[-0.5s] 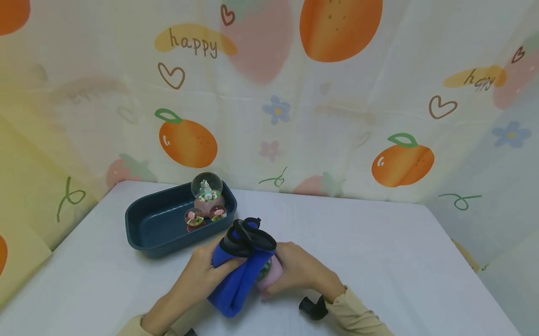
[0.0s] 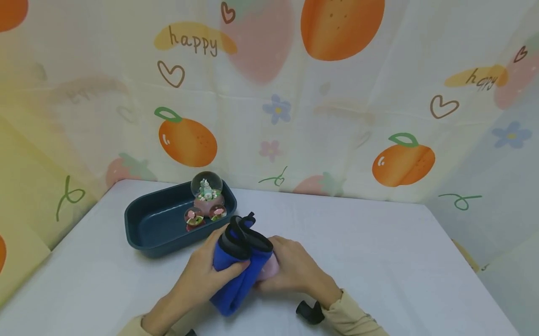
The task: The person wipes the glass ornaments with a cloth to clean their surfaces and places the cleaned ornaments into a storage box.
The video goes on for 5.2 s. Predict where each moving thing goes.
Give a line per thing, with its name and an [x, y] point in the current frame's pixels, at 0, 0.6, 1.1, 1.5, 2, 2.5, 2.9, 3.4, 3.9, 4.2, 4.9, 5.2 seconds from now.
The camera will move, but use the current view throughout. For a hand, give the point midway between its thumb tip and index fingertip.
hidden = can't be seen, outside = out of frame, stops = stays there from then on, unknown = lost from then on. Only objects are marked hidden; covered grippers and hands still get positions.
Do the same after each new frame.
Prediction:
blue cloth with black trim: [239, 265] [231, 259] [231, 264] [231, 272] [228, 266] [234, 257] [235, 257] [236, 259] [232, 257] [236, 260] [231, 266] [233, 275]
large snow globe with smooth pink base: [266, 266] [261, 255] [260, 257] [262, 262] [265, 251] [270, 243] [268, 244] [265, 247] [263, 243] [266, 253] [265, 259] [265, 268]
left hand: [238, 240] [229, 236] [229, 239] [234, 241] [231, 240] [233, 241] [234, 243] [238, 248] [234, 242] [235, 246] [239, 248] [241, 252]
right hand: [252, 265] [255, 255] [256, 256] [256, 255] [260, 246] [259, 245] [259, 247] [260, 248] [259, 246] [255, 252] [257, 258] [252, 264]

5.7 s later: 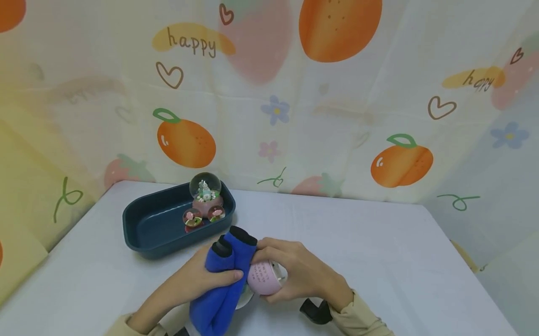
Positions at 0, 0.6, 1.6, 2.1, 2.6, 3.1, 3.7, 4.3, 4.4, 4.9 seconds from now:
blue cloth with black trim: [222, 283] [217, 273] [219, 265] [224, 258] [226, 256] [228, 263] [237, 275] [233, 270] stops
large snow globe with smooth pink base: [256, 282] [254, 277] [260, 249] [259, 242] [264, 241] [266, 238] [265, 244] [261, 239] stops
left hand: [237, 256] [230, 247] [226, 244] [226, 239] [227, 243] [233, 243] [243, 252] [236, 246] [235, 244] [232, 240]
right hand: [252, 278] [252, 277] [263, 251] [258, 246] [265, 240] [265, 233] [263, 235] [259, 231] [258, 229] [253, 235]

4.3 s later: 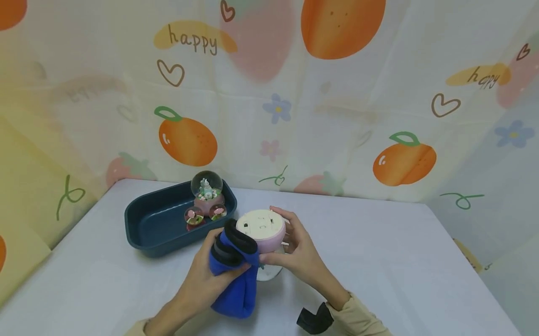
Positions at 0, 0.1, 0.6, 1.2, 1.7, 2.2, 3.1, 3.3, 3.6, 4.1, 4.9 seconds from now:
blue cloth with black trim: [234, 269] [233, 268] [231, 267] [218, 252] [228, 263] [223, 259] [223, 261] [222, 260] [236, 268] [224, 263] [238, 269]
large snow globe with smooth pink base: [263, 238] [262, 238] [261, 237] [265, 247] [268, 254] [268, 257] [265, 263] [266, 259] [271, 256] [262, 263] [267, 261]
left hand: [238, 245] [236, 243] [233, 239] [216, 231] [233, 239] [225, 235] [222, 235] [222, 233] [236, 242] [222, 234] [240, 250]
right hand: [260, 229] [259, 228] [254, 234] [253, 247] [251, 254] [255, 256] [253, 261] [253, 257] [253, 256] [252, 261] [248, 260]

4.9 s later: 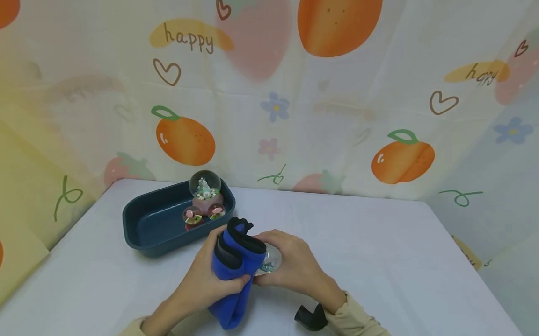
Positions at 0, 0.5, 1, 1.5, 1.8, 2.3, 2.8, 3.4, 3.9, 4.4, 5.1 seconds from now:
blue cloth with black trim: [236, 269] [230, 266] [222, 265] [230, 267] [226, 265] [230, 265] [233, 262] [226, 267] [215, 263] [222, 264] [227, 266]
large snow globe with smooth pink base: [265, 260] [265, 253] [261, 249] [266, 254] [263, 254] [264, 257] [265, 256] [260, 264] [257, 267] [262, 258] [266, 250]
left hand: [238, 250] [230, 245] [225, 239] [237, 246] [233, 241] [232, 242] [240, 246] [233, 242] [223, 235] [227, 244] [235, 247]
right hand: [246, 259] [252, 248] [255, 245] [254, 247] [254, 248] [253, 250] [254, 249] [254, 258] [255, 263] [260, 251] [258, 245]

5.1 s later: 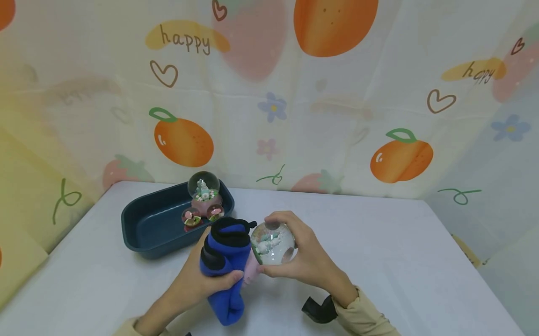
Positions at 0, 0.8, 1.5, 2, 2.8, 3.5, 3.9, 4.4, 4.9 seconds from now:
blue cloth with black trim: [226, 267] [221, 281] [216, 279] [213, 278] hidden [216, 262] [222, 271] [235, 296] [236, 301]
large snow globe with smooth pink base: [264, 251] [258, 277] [252, 283] [253, 280] [258, 265] [270, 244] [280, 235] [283, 226] [268, 226]
right hand: [257, 245] [253, 268] [256, 276] [253, 271] [262, 258] [275, 236] [284, 227] [287, 222] [269, 221]

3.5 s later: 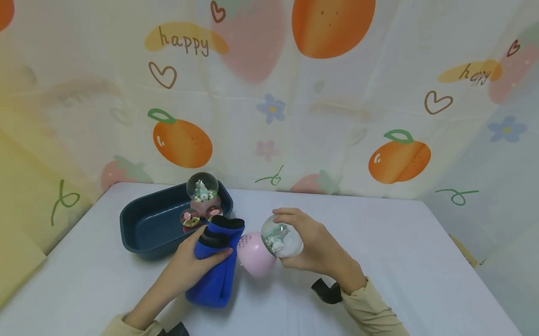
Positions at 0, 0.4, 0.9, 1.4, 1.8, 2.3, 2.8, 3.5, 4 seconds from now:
blue cloth with black trim: [215, 263] [221, 272] [233, 297] [235, 301] [233, 308] stops
large snow globe with smooth pink base: [269, 245] [279, 235] [282, 227] [266, 226] [230, 215] [187, 210] [161, 215] [157, 225] [161, 224]
left hand: [223, 237] [233, 254] [244, 286] [245, 302] [239, 317] [237, 324] stops
right hand: [274, 237] [282, 228] [285, 222] [267, 221] [233, 209] [186, 204] [158, 208] [148, 223] [167, 220]

